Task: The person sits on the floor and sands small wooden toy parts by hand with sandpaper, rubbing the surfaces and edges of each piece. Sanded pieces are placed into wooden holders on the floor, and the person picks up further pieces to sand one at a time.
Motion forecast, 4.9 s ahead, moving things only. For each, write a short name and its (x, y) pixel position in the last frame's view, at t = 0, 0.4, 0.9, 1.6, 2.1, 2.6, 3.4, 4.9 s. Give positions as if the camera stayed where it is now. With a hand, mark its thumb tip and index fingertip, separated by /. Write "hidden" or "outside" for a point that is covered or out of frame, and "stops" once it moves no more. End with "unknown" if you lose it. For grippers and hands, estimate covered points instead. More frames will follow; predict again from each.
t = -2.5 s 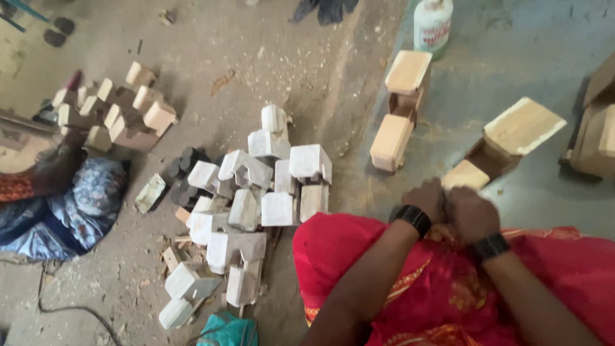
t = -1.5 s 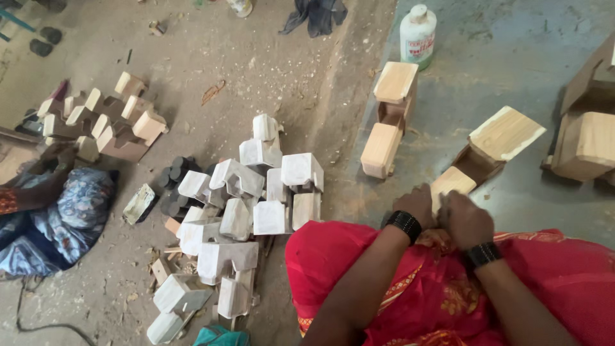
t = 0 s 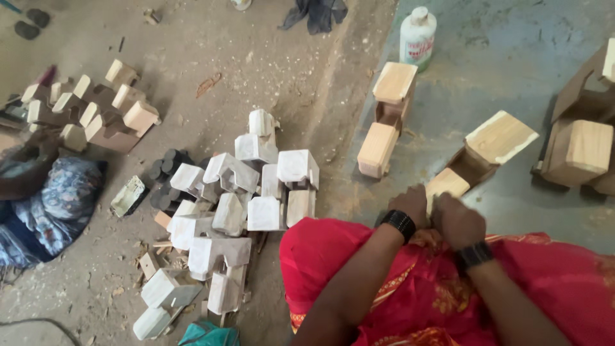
wooden toy truck body: (473, 165) (473, 165) (471, 163) (470, 163) (470, 163) (470, 162) (469, 164) (454, 160)
folded piece of sandpaper: hidden hidden (459, 189) (462, 188) hidden hidden hidden (473, 173)
left hand: (428, 217)/(419, 191) (428, 222)/(416, 192) (434, 222)/(419, 191) (425, 218)/(417, 195) (423, 211)/(417, 194) (435, 228)/(413, 195) (427, 212)/(412, 186) (453, 190)/(419, 161)
right hand: (442, 203)/(446, 201) (443, 199)/(450, 201) (455, 190)/(462, 201) (460, 192)/(464, 195) (438, 207)/(439, 206) (446, 194)/(448, 196) (433, 205)/(436, 196) (474, 181)/(478, 174)

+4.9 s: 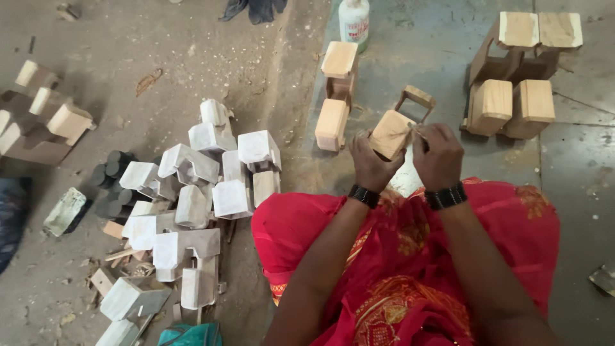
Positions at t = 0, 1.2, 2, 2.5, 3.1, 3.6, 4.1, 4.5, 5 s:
wooden toy truck body: (399, 125) (414, 131) (420, 132) (419, 132) (416, 131) (411, 123) (408, 122) (407, 126) (418, 130)
folded piece of sandpaper: (416, 133) (444, 150) (456, 148) (456, 148) (456, 147) (440, 146) (426, 145) (421, 149) (415, 153)
left hand: (401, 152)/(370, 130) (429, 158)/(403, 130) (439, 164)/(413, 133) (441, 163)/(413, 133) (436, 161)/(409, 131) (423, 152)/(393, 124) (412, 152)/(387, 122) (412, 155)/(388, 124) (424, 162)/(402, 132)
right hand: (418, 139)/(420, 133) (442, 147)/(446, 143) (444, 152)/(450, 151) (445, 150)/(447, 150) (439, 151)/(442, 150) (426, 153)/(428, 150) (422, 148)/(421, 147) (418, 151)/(417, 146) (421, 152)/(425, 149)

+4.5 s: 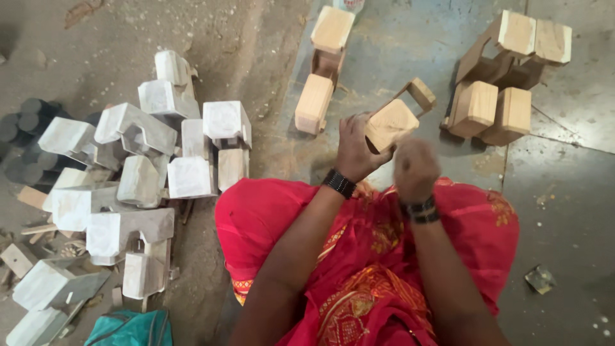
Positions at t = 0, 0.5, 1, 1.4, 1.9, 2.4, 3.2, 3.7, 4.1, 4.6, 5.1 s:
wooden toy truck body: (396, 119) (407, 126) (406, 124) (368, 120) (371, 87) (342, 60) (343, 67) stops
wooden toy truck body: (486, 75) (486, 75) (486, 75) (486, 75) (486, 75) (486, 75) (486, 75) (493, 70) (475, 73) (461, 73) (400, 123)
folded piece of sandpaper: (405, 145) (398, 148) (392, 152) (459, 154) (441, 155) (434, 151) (435, 149) (482, 152) (471, 143) (463, 145) hidden
left hand: (394, 149)/(375, 113) (406, 159)/(389, 124) (407, 156)/(399, 129) (367, 154)/(336, 131) (357, 135)/(324, 116) (339, 106)/(291, 100) (352, 116)/(303, 117) (477, 126)/(473, 104) (396, 143)/(390, 122) (427, 120)/(414, 97) (366, 176)/(342, 153)
right hand: (402, 146)/(402, 141) (405, 148)/(410, 146) (401, 141)/(403, 137) (454, 146)/(456, 143) (435, 149)/(437, 147) (430, 145)/(431, 141) (431, 141)/(431, 137) (489, 145)/(494, 142) (475, 137)/(478, 134) (466, 135)/(468, 131) (386, 147)/(389, 147)

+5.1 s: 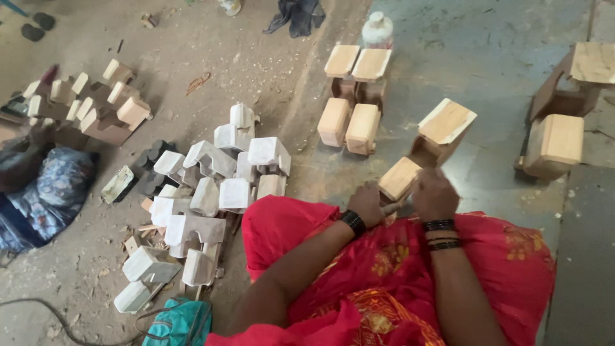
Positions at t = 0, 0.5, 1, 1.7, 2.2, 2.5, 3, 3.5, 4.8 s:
wooden toy truck body: (426, 154) (437, 144) (446, 143) (446, 144) (447, 146) (444, 146) (419, 156) (423, 165) (429, 155)
folded piece of sandpaper: hidden hidden hidden hidden hidden hidden (463, 177) (427, 174) (448, 177)
left hand: (398, 207)/(376, 184) (408, 200)/(397, 174) (421, 199)/(408, 177) (423, 205)/(414, 182) (420, 193)/(414, 177) (429, 208)/(410, 183) (420, 191)/(401, 157) (420, 191)/(412, 154) (437, 185)/(413, 152)
right hand: (417, 178)/(421, 178) (416, 191)/(418, 190) (437, 181)/(444, 182) (438, 175)/(441, 172) (445, 174)/(445, 172) (449, 170)/(451, 163) (455, 167)/(456, 163) (428, 174)/(425, 163) (448, 170)/(443, 160)

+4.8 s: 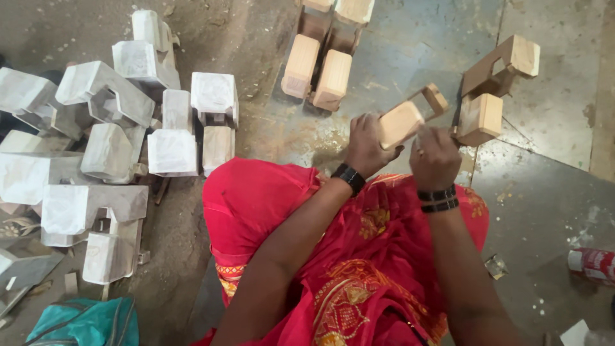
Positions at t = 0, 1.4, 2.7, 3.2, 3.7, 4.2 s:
wooden toy truck body: (407, 119) (409, 114) (395, 132) (392, 145) (394, 148) (395, 149)
folded piece of sandpaper: (420, 142) (420, 137) (442, 162) (427, 172) (427, 177) (435, 176)
left hand: (398, 148)/(382, 114) (393, 153)/(383, 108) (393, 167)/(409, 122) (407, 178)/(417, 132) (419, 183)/(426, 137) (417, 185)/(427, 139)
right hand: (419, 135)/(419, 126) (417, 135)/(420, 136) (434, 153)/(436, 150) (425, 161)/(431, 159) (432, 171)/(438, 167) (435, 173)/(440, 165)

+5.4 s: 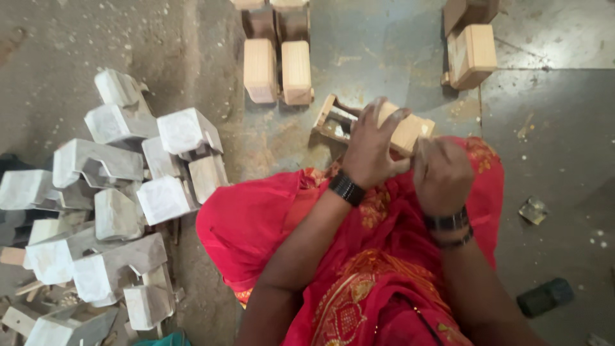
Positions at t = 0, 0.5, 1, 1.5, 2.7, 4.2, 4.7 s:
wooden toy truck body: (379, 127) (375, 128) (372, 123) (372, 122) (398, 127) (392, 124) (378, 117)
folded piece of sandpaper: (419, 154) (420, 144) (421, 135) (407, 154) hidden hidden (433, 126)
left hand: (411, 161)/(406, 109) (409, 163)/(410, 112) (407, 138)/(396, 103) (407, 137)/(396, 103) (405, 164)/(398, 112) (399, 164)/(393, 106) (389, 154)/(373, 96)
right hand: (420, 143)/(423, 136) (433, 130)/(433, 125) (415, 138)/(419, 131) (409, 142)/(414, 136) (415, 147)/(417, 144) (411, 144)/(404, 139) (429, 119)/(427, 117)

